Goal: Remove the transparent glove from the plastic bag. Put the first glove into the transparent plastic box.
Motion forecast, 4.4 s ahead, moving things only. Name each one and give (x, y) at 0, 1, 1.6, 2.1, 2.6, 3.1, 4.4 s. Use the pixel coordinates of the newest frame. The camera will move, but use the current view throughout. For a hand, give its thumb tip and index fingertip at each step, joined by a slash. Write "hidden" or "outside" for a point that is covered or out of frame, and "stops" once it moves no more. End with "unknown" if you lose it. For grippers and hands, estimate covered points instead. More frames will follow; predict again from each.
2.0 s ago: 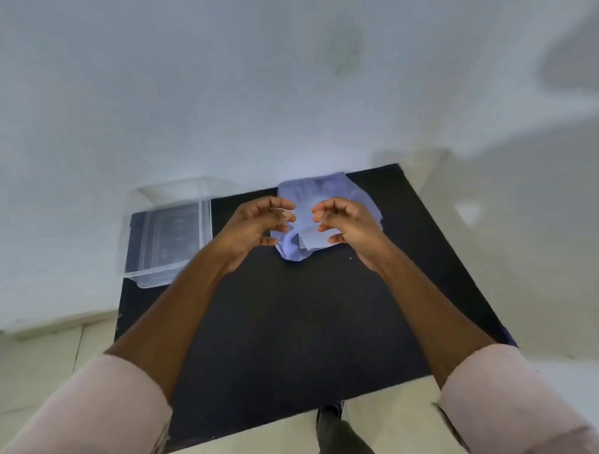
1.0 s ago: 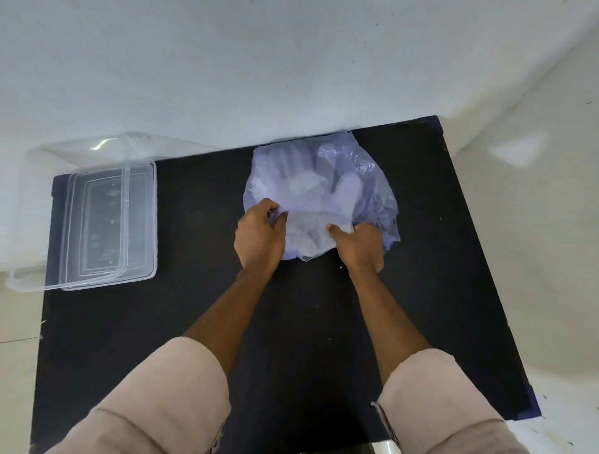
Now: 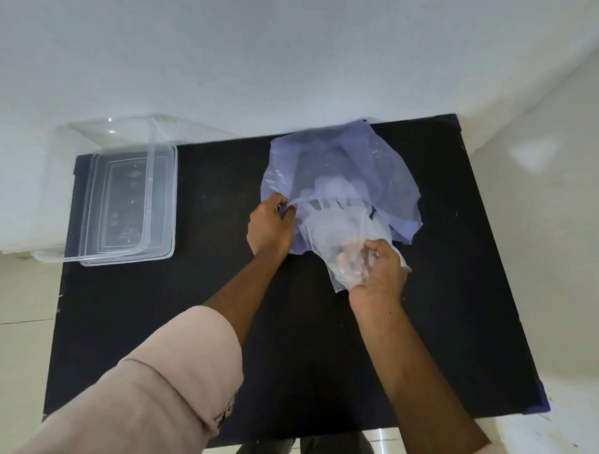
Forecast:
transparent plastic glove: (344, 236) (256, 351) (257, 347) (255, 348) (254, 342) (260, 347) outside
transparent plastic glove: (342, 234) (264, 331) (268, 327) (262, 335) (260, 345) (260, 344) (267, 335)
purple plastic bag: (341, 178) (319, 192) stops
left hand: (290, 204)/(287, 211) (205, 384)/(222, 400) (214, 396)/(223, 395) (207, 393)/(214, 397) (245, 438)/(242, 393) (249, 429)/(245, 384) (153, 413)/(150, 382)
right hand: (358, 245)/(363, 241) (235, 406)/(240, 398) (216, 421)/(230, 392) (248, 386)/(248, 391) (265, 366)/(263, 368) (282, 338)/(281, 341) outside

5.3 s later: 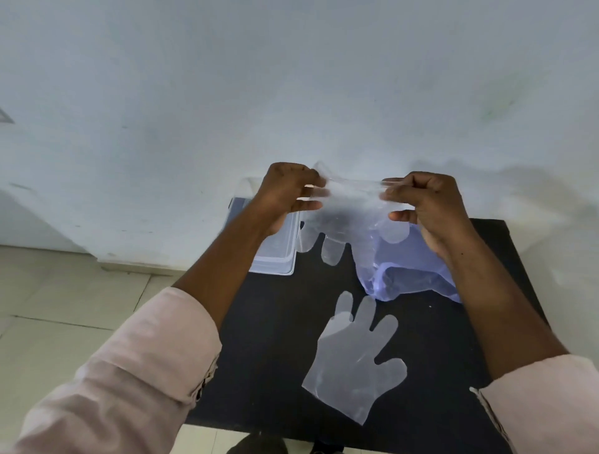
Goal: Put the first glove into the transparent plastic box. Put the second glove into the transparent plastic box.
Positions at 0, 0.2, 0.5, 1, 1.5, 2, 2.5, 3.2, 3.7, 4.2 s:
transparent plastic glove: (350, 210) (335, 202) (306, 193) (274, 147) (272, 194) (272, 233) (270, 234) (260, 229) stops
left hand: (319, 181)/(323, 185) (303, 173)/(305, 169) (274, 153)/(280, 153) (240, 110)/(247, 112) (254, 204)/(247, 213) (243, 249)/(254, 245) (252, 230)/(258, 228) (314, 219)/(319, 215) (318, 349)/(313, 345) (323, 374)/(317, 383)
right hand: (386, 192)/(389, 195) (355, 176)/(362, 177) (322, 160)/(323, 159) (286, 104)/(286, 113) (266, 204)/(273, 210) (284, 239)/(276, 238) (266, 254)/(261, 254) (331, 218)/(327, 216) (373, 349)/(371, 352) (356, 395)/(363, 407)

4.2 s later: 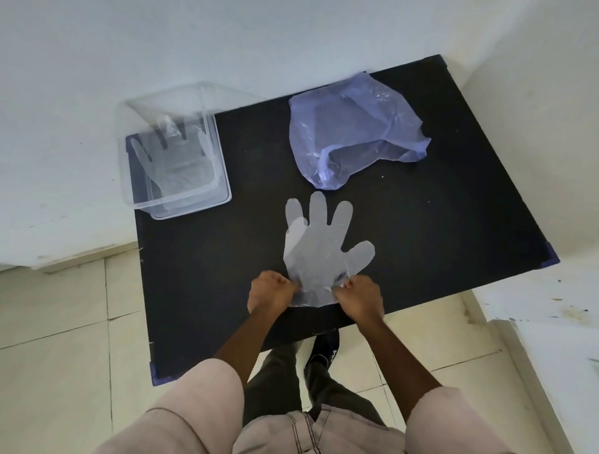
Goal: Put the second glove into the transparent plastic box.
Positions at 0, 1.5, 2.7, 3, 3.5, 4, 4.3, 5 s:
transparent plastic glove: (322, 255) (315, 240) (314, 222) (311, 206) (252, 160) (117, 55) (132, 86) (186, 158)
left hand: (296, 281)/(293, 291) (296, 283)/(285, 276) (294, 240)/(296, 215) (274, 182)/(284, 193) (183, 93)/(199, 108) outside/(42, 17) (92, 102)/(102, 103) (165, 179)/(167, 184)
right hand: (332, 286)/(341, 293) (334, 254)/(356, 222) (334, 240)/(329, 215) (339, 181)/(332, 190) (255, 89)/(247, 104) outside (145, 93)/(135, 98) (181, 171)/(182, 174)

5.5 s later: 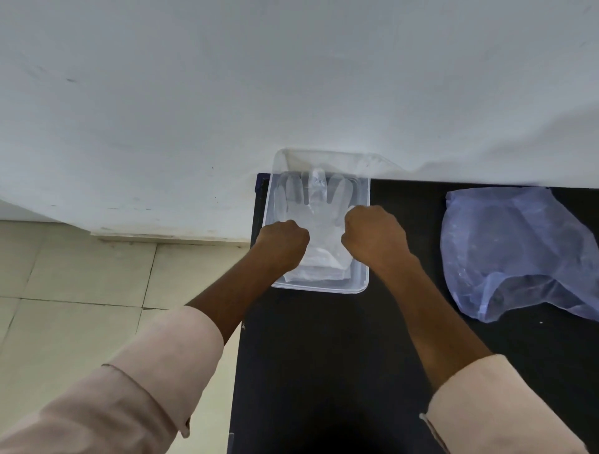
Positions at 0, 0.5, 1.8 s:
left hand: (289, 251)/(292, 244) (288, 239)/(298, 230) (306, 239)/(311, 225)
right hand: (353, 228)/(355, 235) (321, 258)/(318, 238) (321, 257)/(319, 253)

